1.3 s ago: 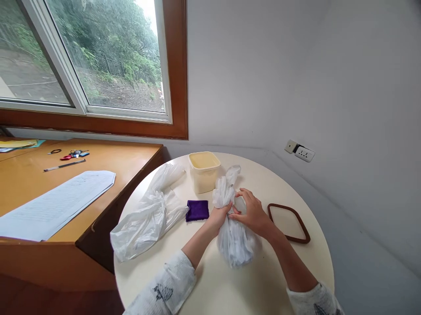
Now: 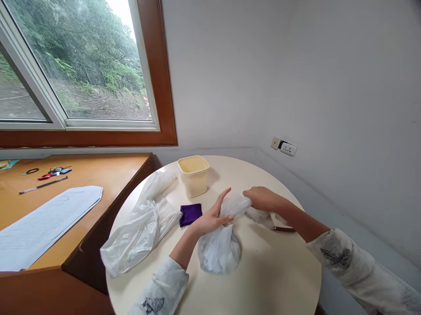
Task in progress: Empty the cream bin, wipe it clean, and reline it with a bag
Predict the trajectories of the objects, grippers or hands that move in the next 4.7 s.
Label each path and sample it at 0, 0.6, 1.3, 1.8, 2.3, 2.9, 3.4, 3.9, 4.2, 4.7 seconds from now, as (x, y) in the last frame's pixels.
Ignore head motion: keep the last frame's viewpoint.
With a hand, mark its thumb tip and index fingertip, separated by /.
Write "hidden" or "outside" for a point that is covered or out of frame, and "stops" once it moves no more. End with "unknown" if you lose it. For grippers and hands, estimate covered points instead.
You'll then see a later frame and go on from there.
filled white plastic bag: (224, 238) (226, 240) (238, 243) (234, 224) (212, 261) (233, 230) (230, 220) stops
left hand: (235, 218)/(232, 194) (230, 221)/(240, 224) (233, 208)/(223, 189) (227, 203)/(231, 187) (221, 223)/(235, 230) (235, 210)/(232, 198) (233, 207)/(227, 204) (226, 208)/(228, 203) (225, 211)/(229, 205) (232, 213)/(230, 218)
right hand: (252, 203)/(251, 206) (242, 214)/(234, 214) (235, 229)/(237, 236) (210, 244)/(206, 235) (214, 231)/(211, 217) (243, 204)/(239, 204) (244, 185)/(242, 179) (219, 214)/(222, 212) (227, 210)/(228, 213) (236, 201)/(237, 205)

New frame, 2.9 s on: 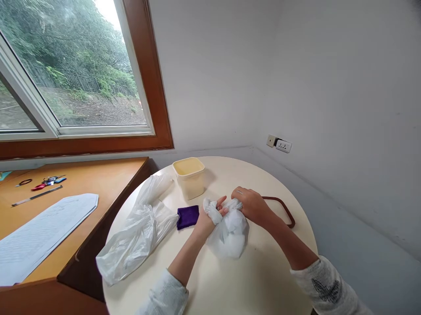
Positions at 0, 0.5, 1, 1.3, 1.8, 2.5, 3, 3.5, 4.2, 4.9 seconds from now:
filled white plastic bag: (229, 229) (225, 219) (222, 219) (222, 219) (225, 218) (223, 224) (217, 219) (220, 219) (227, 212) (239, 166)
left hand: (230, 208)/(228, 197) (228, 206)/(223, 203) (221, 208)/(223, 203) (221, 211)/(225, 204) (228, 212)/(226, 217) (226, 207)/(223, 219) (214, 199)/(221, 202) (221, 204)/(225, 199) (224, 207)/(226, 203) (218, 205)/(219, 204)
right hand: (239, 202)/(235, 203) (238, 183)/(236, 178) (215, 214)/(218, 212) (223, 209)/(224, 212) (231, 199)/(232, 203) (230, 201)/(230, 206) (229, 204)/(223, 201) (217, 202)/(215, 199) (224, 206)/(222, 197) (239, 167)/(240, 164)

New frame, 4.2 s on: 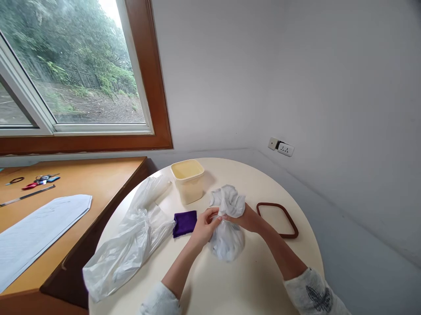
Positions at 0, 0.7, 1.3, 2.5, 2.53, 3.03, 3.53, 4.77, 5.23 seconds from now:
filled white plastic bag: (228, 224) (241, 172) (241, 177) stops
cream plastic bin: (188, 181) (188, 181) (188, 181) (188, 181) (188, 181) (188, 181) (188, 181) (210, 215) (216, 218)
purple cloth: (185, 223) (185, 223) (185, 223) (190, 225) (190, 225) (206, 213) (223, 180) (202, 220) (203, 219)
left hand: (224, 216)/(226, 211) (218, 213)/(218, 211) (217, 216)/(218, 211) (180, 213)/(180, 211) (179, 212)/(179, 210) stops
right hand: (224, 215)/(222, 204) (240, 171)/(241, 168) (250, 169)/(256, 158) (196, 218)/(191, 215) (193, 226)/(188, 221) (211, 209)/(209, 214) (224, 175)/(224, 173) (226, 238)/(225, 246) (212, 234)/(212, 234)

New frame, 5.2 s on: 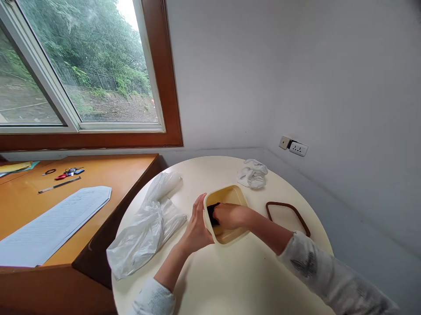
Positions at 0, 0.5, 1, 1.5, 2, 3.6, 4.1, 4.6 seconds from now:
cream plastic bin: (226, 213) (226, 211) (225, 208) (229, 211) (231, 214) (228, 210) (228, 210) (220, 206)
purple cloth: (213, 214) (215, 200) (218, 225) (219, 229) (226, 224) hidden (220, 224) (234, 214)
left hand: (223, 236)/(206, 196) (223, 233)/(205, 195) (222, 232)/(203, 194) (224, 234)/(207, 197) (225, 234)/(210, 197) (217, 220)/(211, 199) (218, 222)/(209, 198) (219, 224)/(202, 192)
right hand: (222, 228)/(221, 228) (220, 217)/(214, 216) (221, 224)/(218, 231) (224, 234)/(221, 238) (230, 237)/(230, 242) unknown

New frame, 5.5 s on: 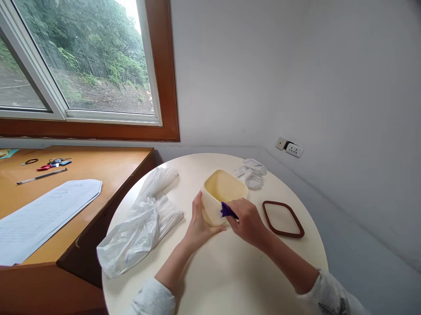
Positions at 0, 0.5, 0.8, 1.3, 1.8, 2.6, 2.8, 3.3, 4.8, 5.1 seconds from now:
cream plastic bin: (222, 197) (221, 199) (218, 198) (216, 197) (214, 202) (219, 201) (221, 201) (221, 201) (211, 190) (209, 186)
purple cloth: (228, 211) (232, 217) (235, 199) (225, 182) (202, 182) (255, 214) (263, 192) (240, 194) (261, 210) (261, 215)
left hand: (222, 222)/(199, 190) (217, 222)/(201, 190) (218, 222)/(196, 189) (217, 222)/(194, 188) (219, 224)/(195, 188) (221, 228)/(197, 189) (221, 227)/(197, 189) (222, 228)/(198, 189) (218, 210)/(190, 186) (218, 204)/(191, 184)
right hand: (228, 212)/(225, 215) (234, 221)/(234, 228) (246, 211)/(235, 199) (234, 184)/(226, 178) (206, 179)/(196, 178) (242, 201)/(239, 217) (264, 174)/(270, 190) (245, 202)/(234, 194) (260, 214)/(258, 209) (264, 223)/(259, 213)

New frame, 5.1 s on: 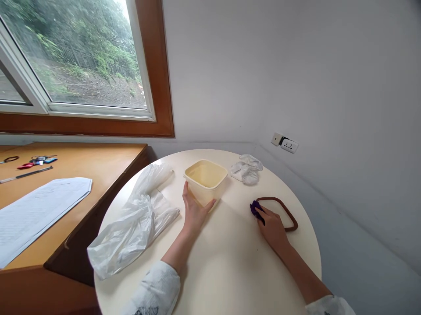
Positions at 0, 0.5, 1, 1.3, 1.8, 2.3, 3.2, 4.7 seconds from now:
purple cloth: (257, 210) (253, 221) (247, 194) (222, 214) (215, 220) (243, 201) (210, 218) (238, 228)
brown bin rim ring: (277, 214) (264, 217) (235, 196) (221, 200) (223, 203) (225, 211) (229, 213) (226, 217)
left hand: (214, 200)/(186, 181) (209, 196)/(185, 180) (199, 194)/(190, 186) (208, 197)/(215, 197) (208, 197)/(212, 202) (210, 202)/(215, 204) (207, 200)/(216, 203) (209, 205)/(214, 204)
right hand: (260, 217)/(255, 208) (257, 229)/(249, 217) (244, 197)/(243, 192) (222, 221)/(217, 212) (215, 224)/(210, 221) (251, 194)/(241, 192) (212, 225)/(201, 216) (243, 243)/(233, 223)

